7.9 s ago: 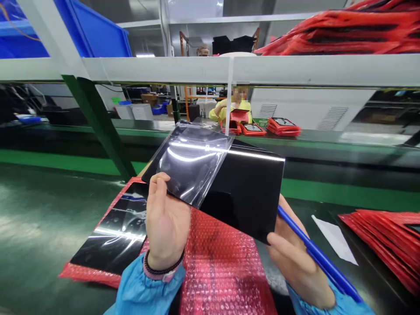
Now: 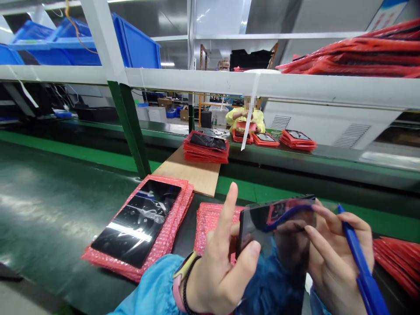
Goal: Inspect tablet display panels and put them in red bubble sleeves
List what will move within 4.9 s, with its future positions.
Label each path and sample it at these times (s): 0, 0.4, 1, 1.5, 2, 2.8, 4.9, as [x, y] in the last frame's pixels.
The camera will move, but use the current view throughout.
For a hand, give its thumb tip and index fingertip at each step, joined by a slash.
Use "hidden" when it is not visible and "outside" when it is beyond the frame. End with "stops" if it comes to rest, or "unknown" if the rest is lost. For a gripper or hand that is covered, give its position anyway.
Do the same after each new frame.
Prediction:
black tablet display panel: [277, 254] [253, 250] [152, 189] [163, 199] [172, 196] hidden [201, 234]
clear protective film: [282, 258] [253, 249] [152, 189] [163, 199] [172, 196] hidden [219, 229]
blue pen: [360, 261] [362, 259] [259, 161] [264, 157] [266, 155] [276, 247] hidden
left hand: [253, 244]/[231, 186] [219, 212]/[202, 170] [120, 184]/[41, 155] [132, 181]/[64, 149] [143, 176]/[79, 148] unknown
right hand: [306, 226]/[341, 217] [306, 211]/[331, 204] [251, 146]/[249, 145] [253, 143]/[253, 142] [252, 138]/[251, 138] [205, 191]/[232, 208] unknown

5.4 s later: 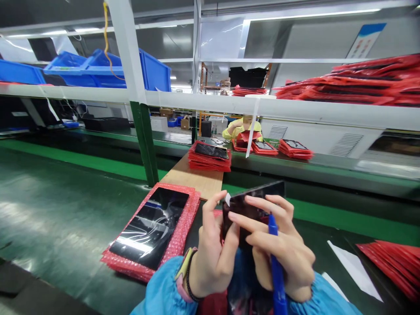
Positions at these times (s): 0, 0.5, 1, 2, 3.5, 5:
black tablet display panel: [251, 236] [248, 284] [249, 288] [249, 282] stops
clear protective film: [251, 236] [249, 285] [250, 289] [265, 297] [259, 289] [251, 293]
blue pen: [276, 265] outside outside outside outside outside
small white sticker tab: [228, 199] [198, 262] hidden hidden hidden hidden
left hand: [231, 221]/[221, 192] [220, 267]/[205, 253] [206, 265]/[202, 259] [240, 260]/[239, 268] [215, 257]/[212, 259] [208, 266]/[206, 266]
right hand: [258, 236]/[250, 247] [305, 293]/[310, 287] [306, 304]/[311, 298] outside/[319, 314] outside outside

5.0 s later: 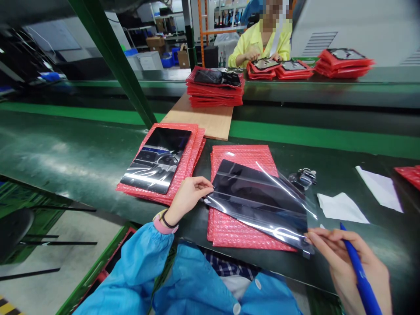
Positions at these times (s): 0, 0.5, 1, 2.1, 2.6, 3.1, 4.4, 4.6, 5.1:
clear protective film: [259, 208] [257, 204] [256, 201] [255, 206] [256, 206] [259, 201] [259, 200] [259, 200] [257, 204]
blue pen: [360, 271] [358, 278] [356, 279] [350, 277] [348, 271] [298, 269] [271, 214] [263, 224] [264, 258]
left hand: [215, 190]/[213, 190] [216, 191]/[213, 190] [217, 192]/[212, 191] [216, 190]/[213, 187] [214, 186]/[212, 181] [235, 208]/[247, 196] [234, 196]/[242, 190] [234, 205]/[244, 204] [231, 227]/[242, 228]
right hand: [309, 235]/[328, 238] [311, 235]/[330, 242] [313, 235]/[327, 245] [309, 235]/[323, 241] [313, 234]/[322, 235] [277, 234]/[271, 230] [278, 209]/[264, 201] [272, 218]/[256, 210] [272, 243]/[256, 236]

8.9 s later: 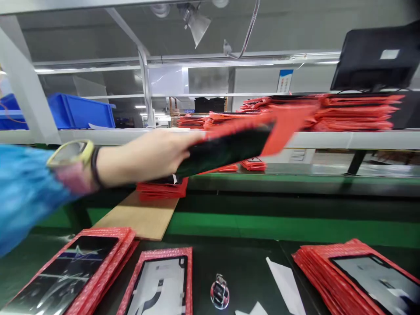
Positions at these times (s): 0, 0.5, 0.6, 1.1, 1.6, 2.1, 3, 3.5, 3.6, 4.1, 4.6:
black tablet display panel: [223, 149] [222, 135] [222, 132] [222, 117] hidden hidden hidden hidden hidden hidden hidden
blue pen: hidden hidden hidden outside outside outside outside [231, 314] [232, 308] [214, 283] [210, 258]
red bubble sleeve: [262, 129] [243, 125] [239, 124] [222, 120] hidden hidden hidden hidden hidden hidden hidden
tablet display panel with silver back and flex cable: [159, 289] [159, 289] [159, 289] [159, 289] [159, 289] outside outside [133, 257] [136, 249] [135, 240] [132, 221]

